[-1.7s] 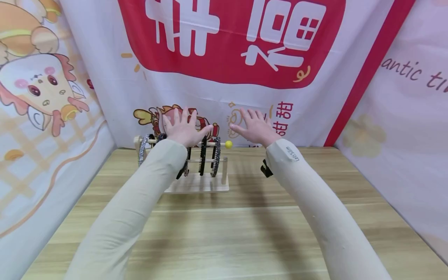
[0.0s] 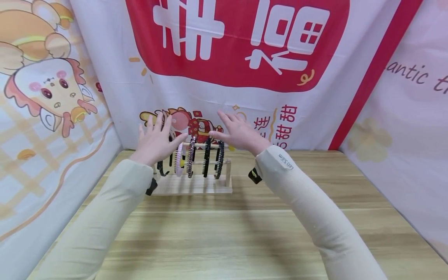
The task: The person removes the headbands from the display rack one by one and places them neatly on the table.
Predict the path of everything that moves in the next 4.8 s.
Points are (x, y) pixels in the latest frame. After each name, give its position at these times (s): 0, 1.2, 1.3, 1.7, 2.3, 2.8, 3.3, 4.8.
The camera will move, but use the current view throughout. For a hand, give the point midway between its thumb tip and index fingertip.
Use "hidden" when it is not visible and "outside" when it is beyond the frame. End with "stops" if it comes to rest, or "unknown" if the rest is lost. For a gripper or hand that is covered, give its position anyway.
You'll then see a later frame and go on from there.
dark toothed headband: (220, 160) (220, 160) (220, 160) (219, 161) (219, 159) (227, 158) (232, 153) (254, 144)
left hand: (175, 124) (149, 131) (149, 131) unknown
right hand: (210, 122) (208, 132) (208, 133) (210, 139) (213, 144) (218, 143) (223, 135) (251, 124)

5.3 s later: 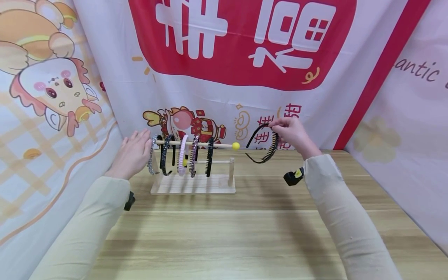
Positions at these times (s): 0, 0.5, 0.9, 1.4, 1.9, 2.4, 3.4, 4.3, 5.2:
dark toothed headband: (266, 145) (266, 150) (263, 156) (259, 162) (257, 167) (252, 170) stops
right hand: (267, 127) (270, 136) (268, 143) (266, 151) (264, 159) (260, 172) (259, 174) (258, 140) (237, 123)

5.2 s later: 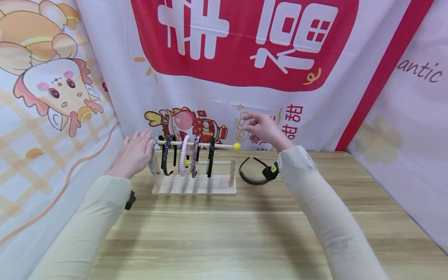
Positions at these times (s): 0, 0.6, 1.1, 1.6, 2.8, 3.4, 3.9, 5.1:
black toothed headband: (211, 158) (211, 158) (211, 158) (211, 158) (221, 153) (229, 149) (242, 143) (282, 140)
right hand: (238, 124) (221, 125) (208, 136) (202, 146) (212, 136) (222, 133) (236, 127) (283, 125)

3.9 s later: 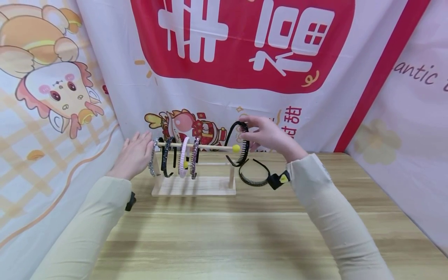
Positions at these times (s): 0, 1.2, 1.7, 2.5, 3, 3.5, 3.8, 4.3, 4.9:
black toothed headband: (241, 145) (281, 142) (290, 150) (292, 166) (290, 170) (290, 173) stops
right hand: (235, 128) (281, 126) (295, 138) (298, 156) (297, 166) (294, 179) (293, 183) (293, 183) (295, 173)

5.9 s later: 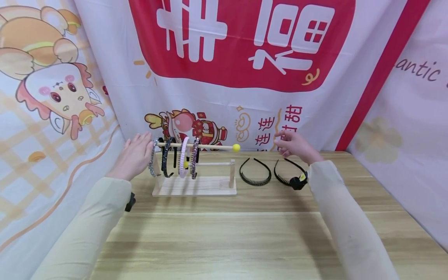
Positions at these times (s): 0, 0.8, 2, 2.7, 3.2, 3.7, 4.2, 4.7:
pink and black patterned headband: (195, 159) (195, 159) (195, 159) (195, 159) (197, 159) (200, 156) (209, 152) (220, 143)
right hand: (269, 139) (233, 128) (192, 143) (186, 148) (187, 148) (193, 141) (203, 135) (216, 127)

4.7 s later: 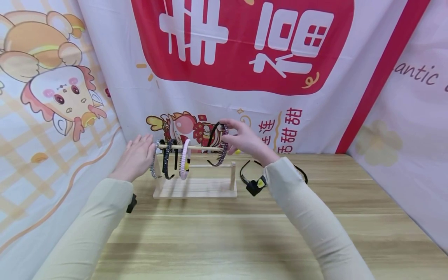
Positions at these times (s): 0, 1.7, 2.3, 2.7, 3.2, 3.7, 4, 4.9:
pink and black patterned headband: (221, 145) (282, 133) (305, 140) (312, 147) (318, 157) (324, 169) (325, 174) (324, 178)
right hand: (217, 129) (284, 117) (309, 125) (320, 136) (327, 151) (333, 165) (334, 173) (329, 184)

